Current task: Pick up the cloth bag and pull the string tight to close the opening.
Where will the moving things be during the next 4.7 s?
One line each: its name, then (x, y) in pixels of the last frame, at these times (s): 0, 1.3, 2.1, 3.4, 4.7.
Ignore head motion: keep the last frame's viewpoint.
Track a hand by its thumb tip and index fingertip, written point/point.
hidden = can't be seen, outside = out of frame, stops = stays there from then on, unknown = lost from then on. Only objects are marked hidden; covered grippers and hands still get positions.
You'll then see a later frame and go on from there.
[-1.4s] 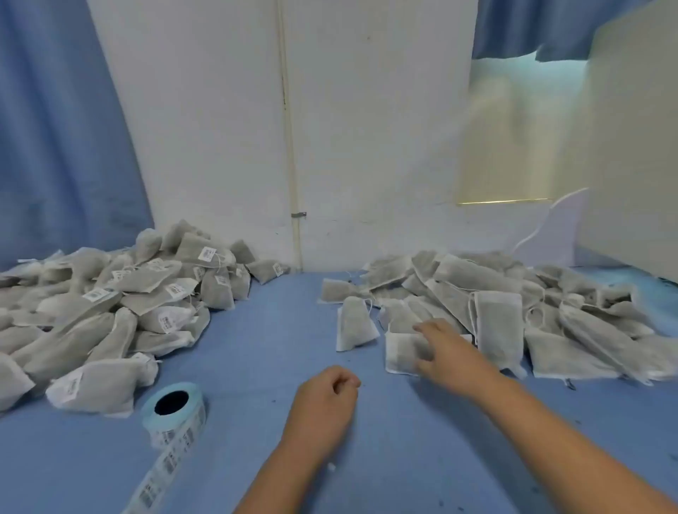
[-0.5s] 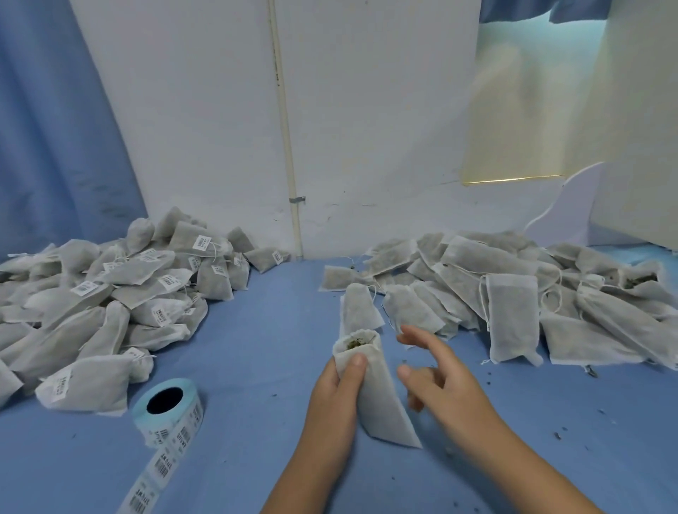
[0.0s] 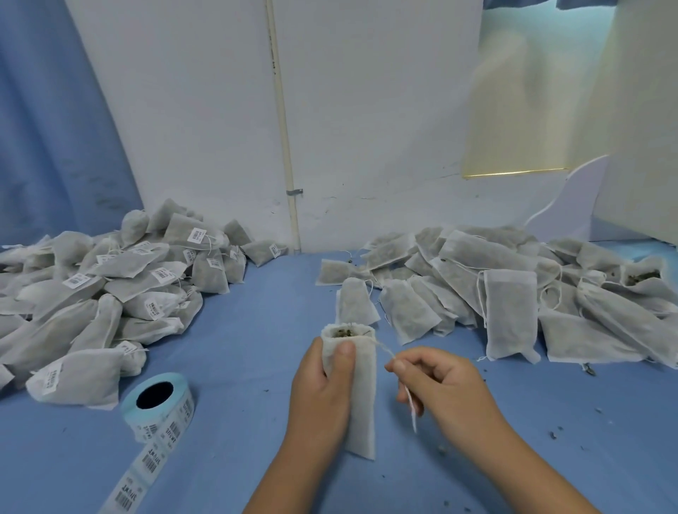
white drawstring cloth bag: (355, 390) (368, 427) (349, 451) (323, 420) (325, 419)
left hand: (350, 339)/(357, 346) (414, 373)/(387, 339) (363, 348)/(379, 360) (349, 304)/(349, 320) (369, 332)/(371, 354)
right hand: (393, 362)/(389, 377) (361, 286)/(372, 294) (402, 267)/(403, 290) (374, 314)/(376, 318) (373, 334)/(374, 338)

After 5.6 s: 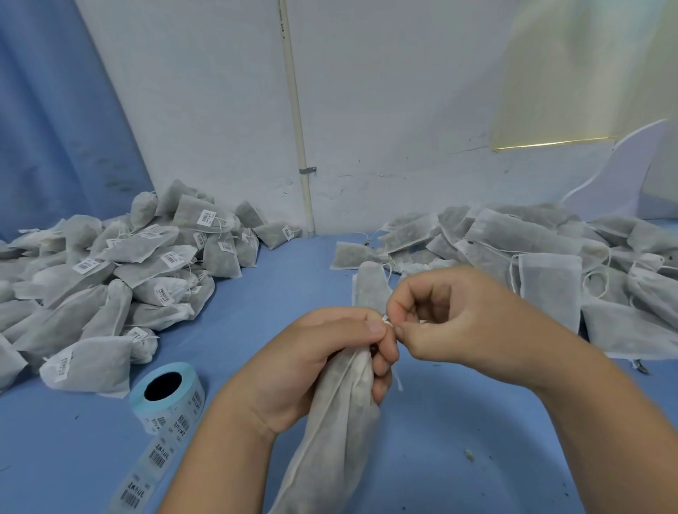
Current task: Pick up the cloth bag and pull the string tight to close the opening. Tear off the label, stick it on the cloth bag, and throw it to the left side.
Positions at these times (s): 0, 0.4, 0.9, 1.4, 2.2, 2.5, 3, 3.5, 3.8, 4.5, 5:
white drawstring cloth bag: (334, 432) (317, 426) (323, 420) (315, 425) (318, 419) (327, 413) (322, 412) (305, 418) (301, 416) (311, 417) (349, 395)
left hand: (389, 334)/(392, 363) (390, 337)/(398, 348) (388, 310)/(387, 328) (383, 314)/(383, 336) (374, 307)/(374, 329) (371, 294)/(370, 321) (371, 293)/(373, 320) (381, 321)/(370, 338) (369, 315)/(366, 332) (361, 332)/(375, 357) (358, 342)/(364, 343)
right hand: (395, 337)/(393, 343) (407, 343)/(402, 348) (376, 315)/(382, 301) (386, 315)/(370, 329) (374, 310)/(380, 328) (378, 306)/(382, 314) (366, 304)/(367, 323) (393, 280)/(393, 291) (422, 292)/(431, 299) (417, 289)/(431, 296) (412, 260)/(427, 284)

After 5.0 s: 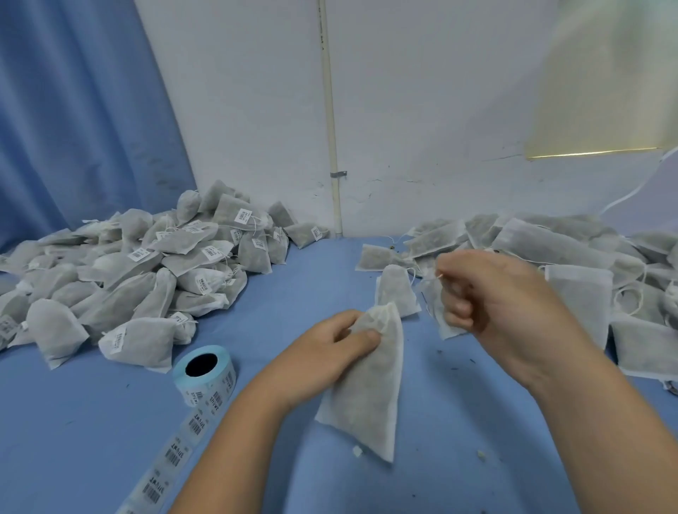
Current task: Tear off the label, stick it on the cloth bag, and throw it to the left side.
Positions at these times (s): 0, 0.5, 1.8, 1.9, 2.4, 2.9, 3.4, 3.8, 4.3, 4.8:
white drawstring cloth bag: (368, 384) (324, 413) outside outside outside outside (218, 488) (343, 475) (350, 487) (343, 487)
white barcode label: hidden hidden hidden hidden outside (175, 511) (280, 397) (370, 379) (365, 411) (362, 435)
left hand: (379, 337)/(384, 339) (316, 334)/(337, 353) outside outside outside/(94, 510) outside (233, 435)/(257, 412) (357, 450)/(370, 411) (366, 449)/(386, 444) (365, 446)/(381, 447)
right hand: (433, 264)/(445, 286) (315, 376)/(316, 384) outside outside outside (205, 510)/outside (299, 430)/(268, 414) (383, 391)/(368, 381) (384, 412)/(373, 412) (391, 421)/(369, 422)

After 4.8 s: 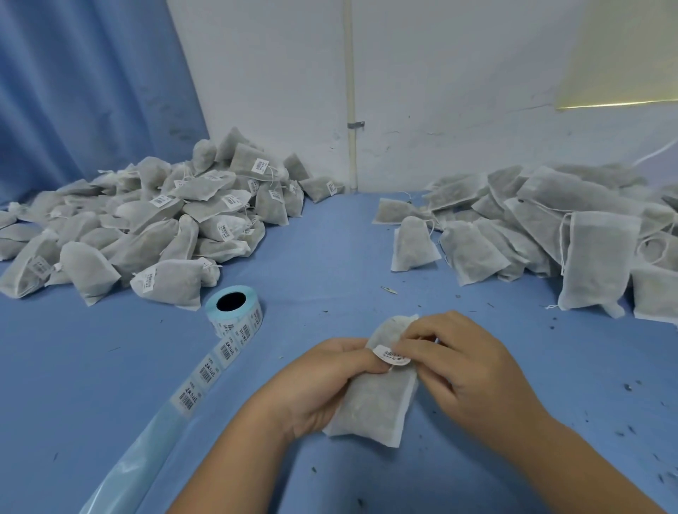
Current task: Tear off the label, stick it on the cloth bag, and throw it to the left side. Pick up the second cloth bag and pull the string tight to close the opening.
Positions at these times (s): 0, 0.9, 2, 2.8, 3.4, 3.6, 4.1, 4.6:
white drawstring cloth bag: (378, 392) (378, 393) (389, 389) (284, 289) (194, 170) stops
white barcode label: (391, 356) (387, 345) (395, 345) (248, 251) hidden hidden hidden hidden
white drawstring cloth bag: (413, 245) (413, 245) (413, 245) (413, 245) (413, 245) (413, 245) (409, 243) (392, 257)
left hand: (395, 364)/(409, 365) (395, 361)/(409, 365) (390, 323)/(386, 348) (229, 280)/(257, 285) (229, 276)/(245, 266) (285, 280)/(295, 274) (341, 289)/(354, 294) (358, 282)/(353, 270)
right hand: (419, 343)/(397, 345) (412, 350)/(396, 344) (399, 341)/(383, 343) (254, 286)/(258, 284) (251, 231)/(244, 232) (331, 268)/(315, 266) (413, 241)/(435, 232) (393, 286)/(400, 269)

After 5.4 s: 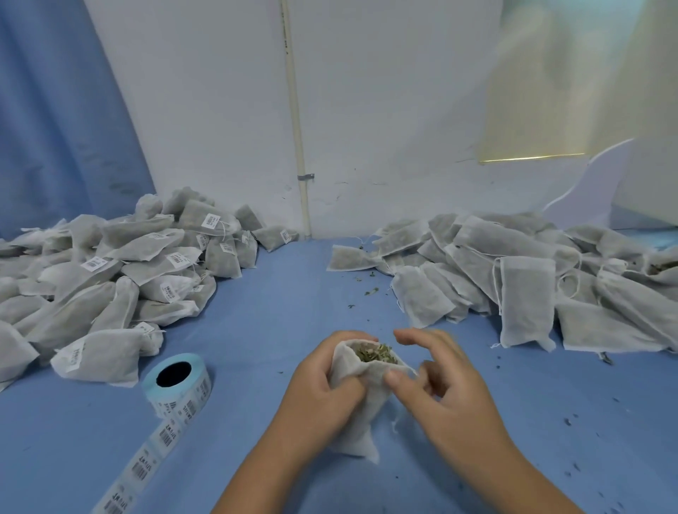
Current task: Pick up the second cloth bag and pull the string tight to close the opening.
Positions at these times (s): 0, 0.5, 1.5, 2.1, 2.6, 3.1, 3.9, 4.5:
white drawstring cloth bag: (362, 394) (363, 402) (383, 405) (393, 504) (364, 455) (368, 499) (363, 478) (365, 488)
left hand: (366, 381)/(381, 346) (361, 350)/(393, 357) (429, 433)/(413, 383) (440, 423)/(453, 446) (357, 337)/(379, 340) (426, 417)/(429, 446) (400, 396)/(392, 420) (405, 408)/(404, 438)
right hand: (383, 371)/(390, 338) (378, 394)/(368, 379) (427, 378)/(478, 402) (473, 341)/(479, 366) (400, 385)/(404, 404) (406, 385)/(406, 404) (400, 399)/(402, 411) (410, 415)/(407, 423)

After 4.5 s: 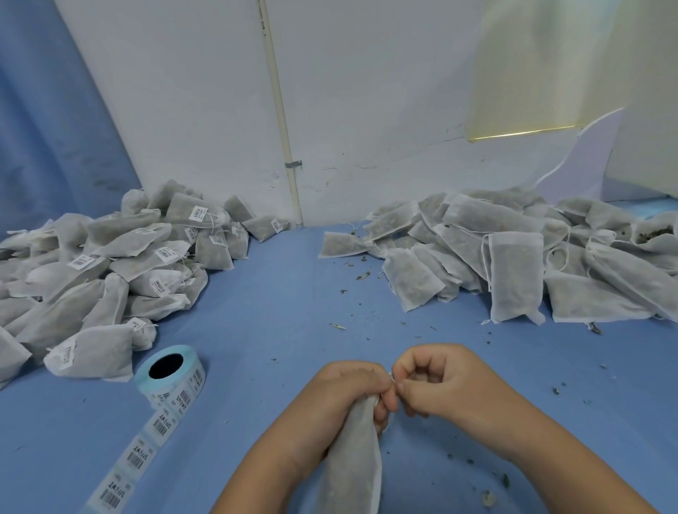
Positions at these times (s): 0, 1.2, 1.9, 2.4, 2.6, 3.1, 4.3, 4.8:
white drawstring cloth bag: (353, 463) (372, 466) (368, 461) (361, 471) (360, 476) (363, 466) (359, 467) (357, 468)
left hand: (390, 384)/(389, 413) (402, 379)/(404, 393) (387, 361)/(395, 379) (389, 368)/(386, 390) (392, 367)/(378, 395) (387, 360)/(385, 386) (393, 362)/(391, 388) (394, 365)/(394, 393)
right hand: (395, 391)/(392, 398) (413, 396)/(405, 406) (389, 376)/(390, 370) (395, 378)/(383, 384) (393, 380)/(402, 400) (390, 375)/(394, 392) (388, 377)/(404, 392) (410, 351)/(417, 360)

